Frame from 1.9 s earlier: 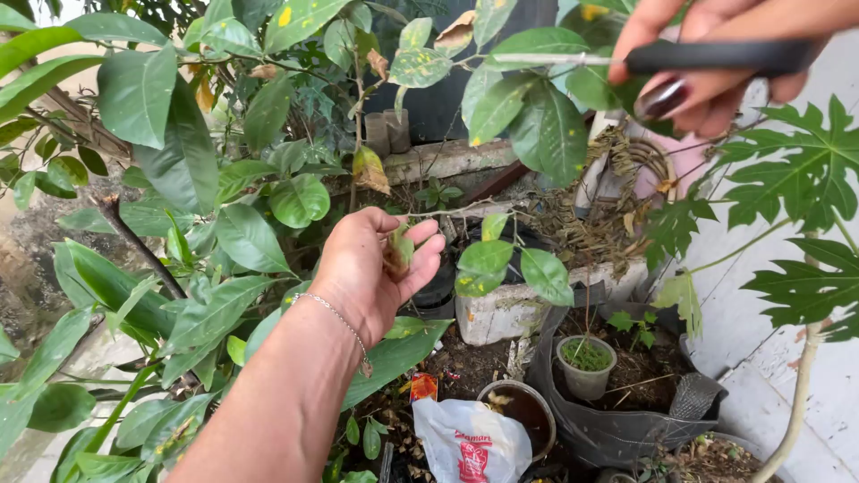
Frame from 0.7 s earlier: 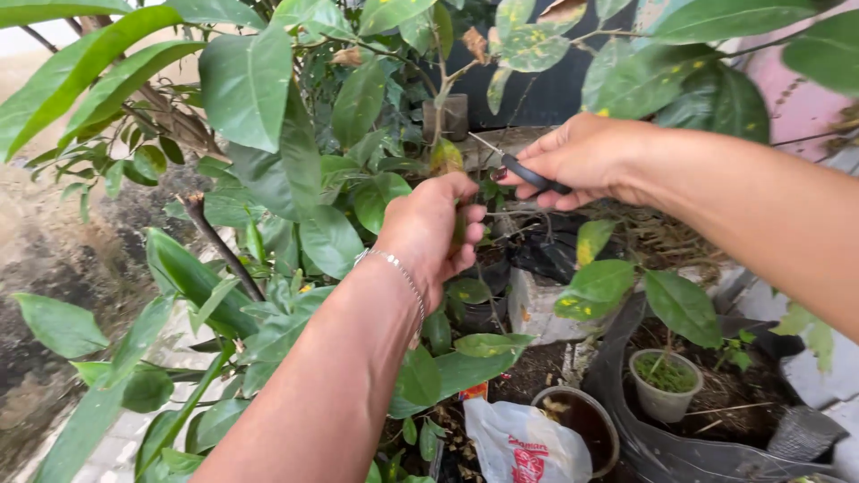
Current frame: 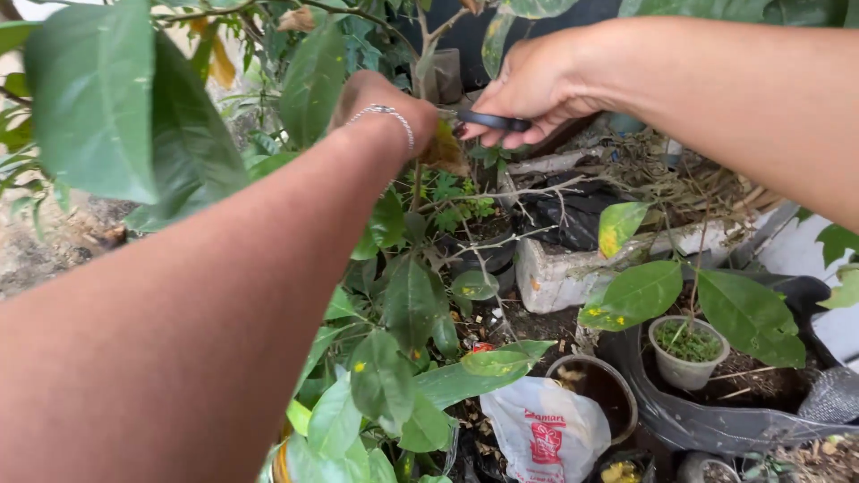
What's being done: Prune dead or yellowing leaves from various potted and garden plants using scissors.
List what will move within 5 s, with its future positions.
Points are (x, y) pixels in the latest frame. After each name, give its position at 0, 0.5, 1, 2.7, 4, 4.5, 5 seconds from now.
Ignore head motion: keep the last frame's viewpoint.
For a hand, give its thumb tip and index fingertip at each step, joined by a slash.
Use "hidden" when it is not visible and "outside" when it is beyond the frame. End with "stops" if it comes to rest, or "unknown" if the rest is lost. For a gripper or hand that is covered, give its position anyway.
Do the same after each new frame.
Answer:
black-handled scissors: (481, 119) (477, 117) (476, 117) outside outside outside (524, 9)
bunch of withered yellow-brown leaves: (443, 145) (437, 148) (436, 149) (443, 85) (445, 84) (461, 85) (459, 81)
left hand: (424, 114)/(391, 114) (401, 132)/(381, 130) (408, 131)/(388, 129) (408, 52)/(386, 48) (413, 60)/(409, 50) (436, 68)/(434, 68) (427, 62)/(436, 59)
right hand: (470, 126)/(468, 138) (462, 131)/(477, 139) (471, 123)/(472, 139) outside outside outside (564, 21)/outside

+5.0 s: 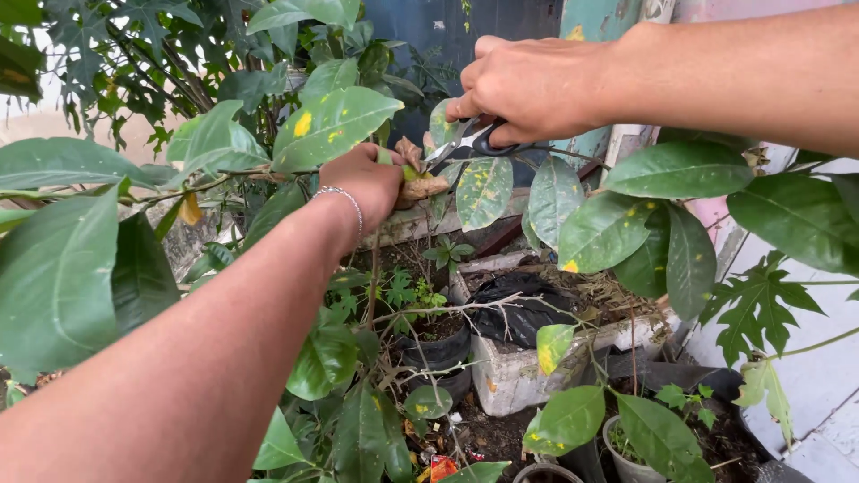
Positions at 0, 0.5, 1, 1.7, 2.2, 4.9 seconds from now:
black-handled scissors: (470, 138) (466, 142) (469, 140) (517, 95) (556, 88) hidden
bunch of withered yellow-brown leaves: (419, 184) (421, 190) (419, 185) (404, 185) (417, 177) (372, 119)
left hand: (392, 169)/(399, 166) (393, 182)/(404, 180) (396, 177)/(410, 188) (393, 164)/(404, 176) (427, 144)/(427, 166) (356, 131)/(337, 147)
right hand: (500, 149)/(447, 119) (501, 153)/(455, 119) (497, 144)/(456, 124) (511, 111)/(512, 121) (551, 100)/(553, 113) unknown

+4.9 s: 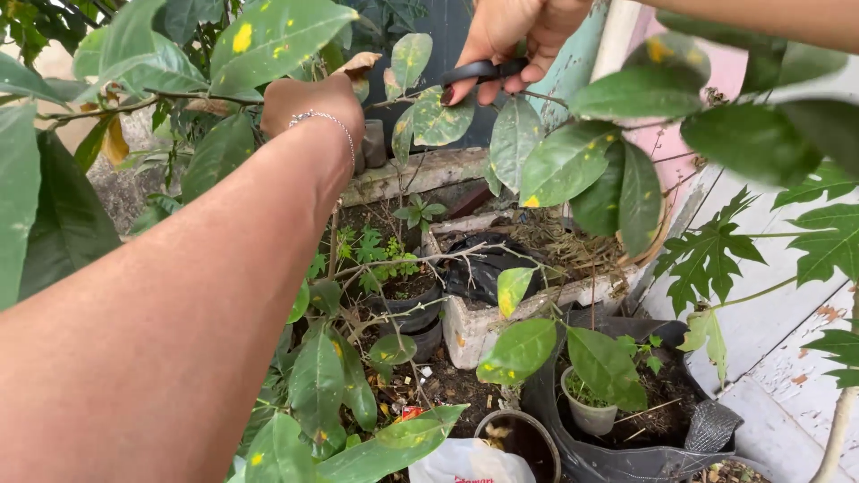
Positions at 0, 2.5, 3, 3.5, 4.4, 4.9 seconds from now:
bunch of withered yellow-brown leaves: (354, 70) (371, 89) (375, 119) (388, 188) hidden hidden
left hand: (337, 83)/(317, 100) (354, 92)/(328, 104) (364, 136)/(345, 152) (371, 234)/(364, 248) unknown

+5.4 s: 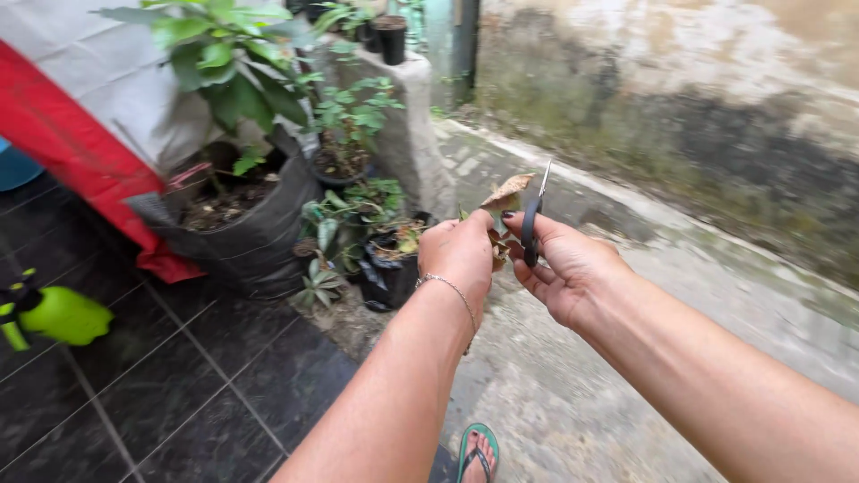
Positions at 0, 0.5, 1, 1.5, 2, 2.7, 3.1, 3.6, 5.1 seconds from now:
black-handled scissors: (532, 221) (443, 194) (400, 194) (422, 196) (441, 217) (477, 154) (595, 115) (657, 128) outside
bunch of withered yellow-brown leaves: (501, 208) (383, 82) (330, 119) (372, 152) (370, 177) (370, 177) (370, 177) hidden hidden
left hand: (486, 218)/(490, 240) (406, 200)/(413, 214) (363, 186)/(371, 196) (403, 178)/(406, 192) (385, 192)/(389, 206) (404, 105)/(456, 120) (490, 60)/(554, 96) (633, 75)/(680, 149) outside
right hand: (515, 218)/(519, 227) (430, 199)/(436, 200) (397, 195)/(395, 198) (419, 199)/(420, 201) (435, 216)/(438, 219) (479, 139)/(475, 144) (606, 93)/(597, 94) (691, 95)/(668, 104) unknown

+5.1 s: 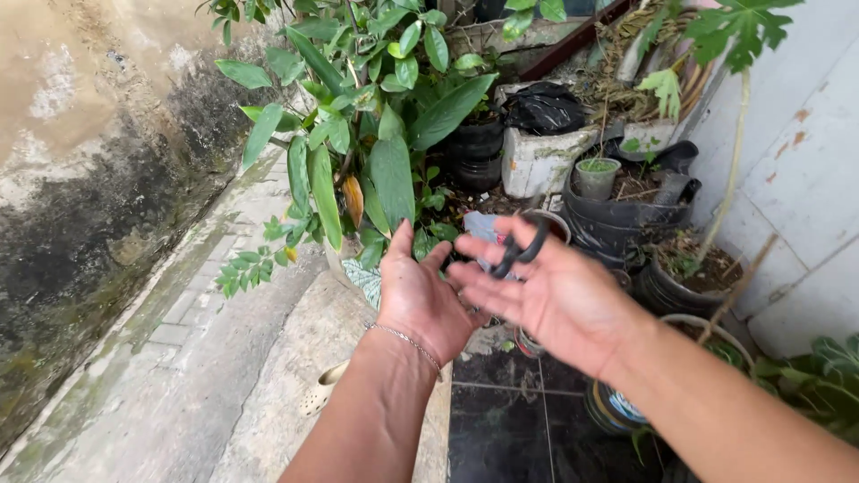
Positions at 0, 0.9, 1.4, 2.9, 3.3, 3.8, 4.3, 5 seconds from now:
black-handled scissors: (518, 250) (428, 157) (408, 84) (430, 92) (435, 61) outside outside outside
left hand: (402, 221)/(444, 244) (357, 131)/(403, 148) (347, 117)/(347, 113) (384, 72)/(397, 65) (410, 27)/(427, 36) outside outside outside
right hand: (517, 219)/(490, 224) (418, 150)/(414, 157) (399, 66)/(391, 79) (424, 86)/(414, 98) (430, 56)/(419, 66) outside outside outside

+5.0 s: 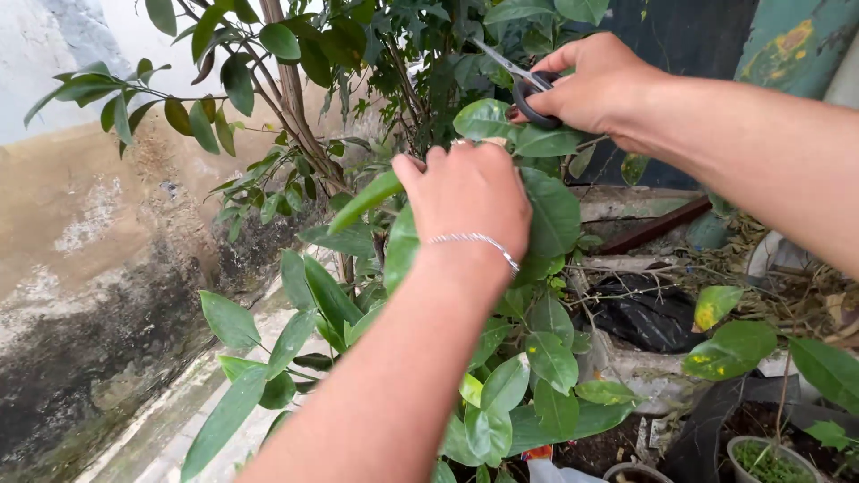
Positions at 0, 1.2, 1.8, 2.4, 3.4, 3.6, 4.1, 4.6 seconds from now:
black-handled scissors: (529, 87) (525, 126) (541, 107) (577, 79) (614, 185) (594, 290) (582, 444) (519, 301)
left hand: (496, 181)/(495, 179) (576, 217)/(523, 178) (582, 218)/(521, 173) (581, 194)/(532, 111) (511, 295)/(496, 287) (505, 347)/(508, 316) (395, 481)/(484, 446) (320, 451)/(369, 412)
right hand: (525, 109)/(528, 89) (545, 152)/(528, 117) (549, 131)/(540, 108) (559, 109)/(568, 67) (585, 193)/(561, 189) (560, 294)/(521, 286) (555, 462)/(541, 413) (537, 326)/(526, 267)

